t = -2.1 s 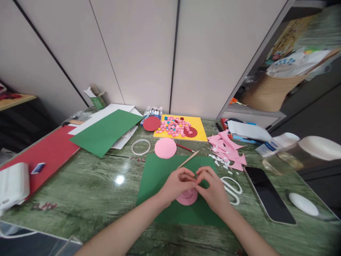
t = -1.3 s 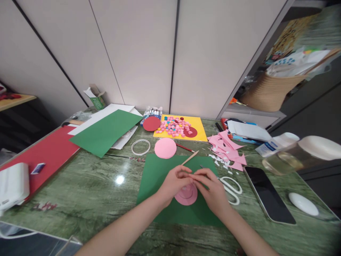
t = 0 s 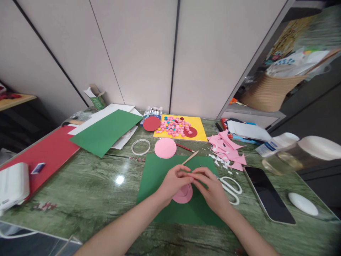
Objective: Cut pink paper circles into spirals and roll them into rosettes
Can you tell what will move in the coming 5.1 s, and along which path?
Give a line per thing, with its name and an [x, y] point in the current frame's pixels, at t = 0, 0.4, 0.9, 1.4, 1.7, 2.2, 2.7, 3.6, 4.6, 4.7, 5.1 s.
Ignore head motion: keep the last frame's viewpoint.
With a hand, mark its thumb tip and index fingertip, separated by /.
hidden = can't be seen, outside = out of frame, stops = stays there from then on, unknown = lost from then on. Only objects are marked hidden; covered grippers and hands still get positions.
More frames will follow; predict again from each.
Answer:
pink paper spiral: [183, 193] [183, 193] [183, 195] [184, 195] [182, 194] [182, 194] [181, 195] [179, 197] [178, 197] [177, 196] [168, 178]
left hand: [197, 180]/[190, 172] [197, 180]/[191, 173] [199, 186]/[195, 178] [199, 187]/[195, 177] [195, 181]/[191, 173] [198, 183]/[193, 174] [198, 183]/[192, 173] [200, 183]/[193, 174] [198, 181]/[191, 172] [199, 182]/[192, 173] [201, 184]/[194, 176]
right hand: [195, 179]/[187, 176] [194, 179]/[189, 178] [195, 181]/[196, 186] [194, 183]/[195, 185] [194, 181]/[188, 179] [195, 180]/[194, 182] [194, 180]/[194, 182] [195, 180]/[195, 183] [196, 179]/[190, 178] [196, 179]/[192, 180] [195, 181]/[197, 185]

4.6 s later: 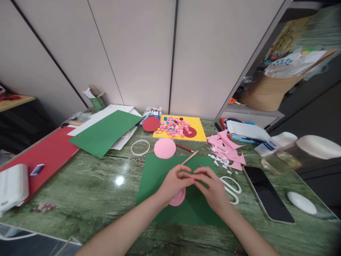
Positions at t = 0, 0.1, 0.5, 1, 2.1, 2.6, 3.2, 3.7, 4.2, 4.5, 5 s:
pink paper spiral: [177, 197] [176, 196] [167, 179] [173, 184] [171, 180] [171, 180] [167, 176] [167, 175] [167, 176] [168, 178] [167, 175]
right hand: [195, 179]/[189, 178] [195, 179]/[192, 180] [194, 181]/[197, 184] [195, 180]/[189, 177] [195, 180]/[194, 181] [194, 179]/[190, 179] [194, 183]/[187, 180] [195, 180]/[193, 180] [194, 181]/[194, 182] [195, 180]/[189, 178] [194, 179]/[192, 179]

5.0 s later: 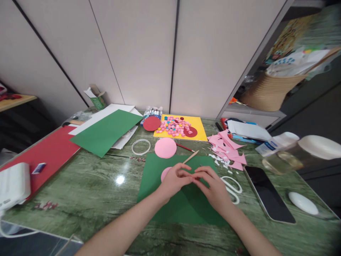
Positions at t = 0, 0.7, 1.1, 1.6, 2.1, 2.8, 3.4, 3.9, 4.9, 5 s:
pink paper spiral: [167, 174] [168, 174] [169, 173] [173, 171] [175, 171] [183, 176] [184, 176] [185, 175] [188, 178] [188, 178]
left hand: [197, 178]/[192, 171] [196, 177]/[190, 170] [198, 178]/[193, 171] [198, 180]/[192, 171] [198, 182]/[192, 172] [200, 186]/[194, 174] [198, 181]/[193, 172] [199, 183]/[193, 173] stops
right hand: [195, 179]/[193, 179] [196, 179]/[190, 176] [196, 179]/[192, 179] [196, 181]/[194, 180] [196, 181]/[191, 179] [196, 181]/[197, 185] [196, 181]/[190, 178] [194, 182]/[188, 180] [196, 181]/[198, 185] [196, 181]/[198, 184]

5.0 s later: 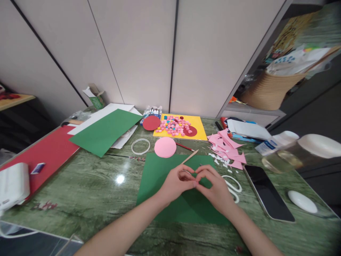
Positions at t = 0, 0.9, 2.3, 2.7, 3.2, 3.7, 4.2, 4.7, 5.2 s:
pink paper spiral: [188, 178] [189, 179] [198, 181] [195, 184] [192, 176] [203, 189] [207, 191] [200, 182] [200, 180]
left hand: [201, 184]/[194, 174] [201, 186]/[195, 175] [188, 175]/[190, 171] [196, 181]/[197, 178] [185, 173]/[186, 162] [193, 186]/[197, 174] [206, 202]/[204, 183] [194, 177]/[193, 172] [194, 176]/[193, 173]
right hand: [196, 181]/[197, 184] [195, 182]/[199, 186] [199, 177]/[204, 180] [196, 180]/[203, 183] [199, 192]/[208, 190] [235, 172]/[231, 173] [232, 172]/[229, 174] [230, 172]/[228, 176] [227, 173]/[226, 175]

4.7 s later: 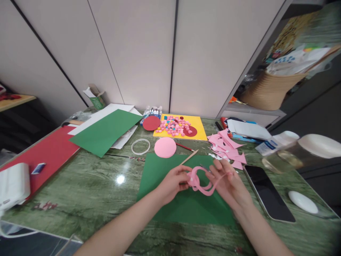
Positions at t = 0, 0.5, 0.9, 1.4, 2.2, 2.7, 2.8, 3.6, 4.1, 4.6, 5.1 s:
pink paper spiral: [200, 182] [200, 180] [199, 180] [206, 191] [205, 192] [202, 187] [200, 182] [194, 177] [199, 179] [198, 178] [193, 177]
left hand: [194, 177]/[193, 172] [194, 176]/[192, 173] [195, 184]/[195, 174] [201, 191]/[204, 179] [203, 186]/[198, 187] [197, 176]/[195, 180] [194, 172]/[193, 177] [192, 172]/[190, 172] [197, 179]/[196, 179] [188, 168]/[189, 172] [185, 163]/[186, 165]
right hand: [229, 172]/[227, 176] [227, 173]/[226, 175] [229, 170]/[227, 175] [225, 174]/[223, 175] [234, 174]/[231, 175] [234, 171]/[231, 172] [235, 169]/[232, 172] [236, 162]/[234, 164] [236, 162]/[233, 164] [237, 160]/[234, 163] [217, 180]/[220, 178]

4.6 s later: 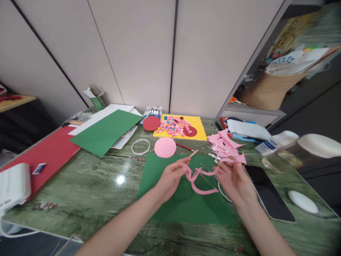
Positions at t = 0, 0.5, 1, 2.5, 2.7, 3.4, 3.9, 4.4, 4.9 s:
pink paper spiral: [198, 178] [193, 177] [190, 182] [198, 176] [199, 177] [196, 181] [197, 181] stops
left hand: [188, 168]/[189, 172] [185, 163]/[186, 165] [190, 171]/[189, 172] [202, 188]/[199, 175] [203, 189]/[199, 176] [198, 183]/[195, 173] stops
right hand: [237, 160]/[234, 163] [217, 180]/[220, 178] [194, 203]/[202, 199] [194, 183]/[201, 186] [194, 183]/[200, 188] [195, 183]/[189, 180] [194, 180]/[192, 180] [195, 182]/[193, 184] [194, 181]/[191, 182]

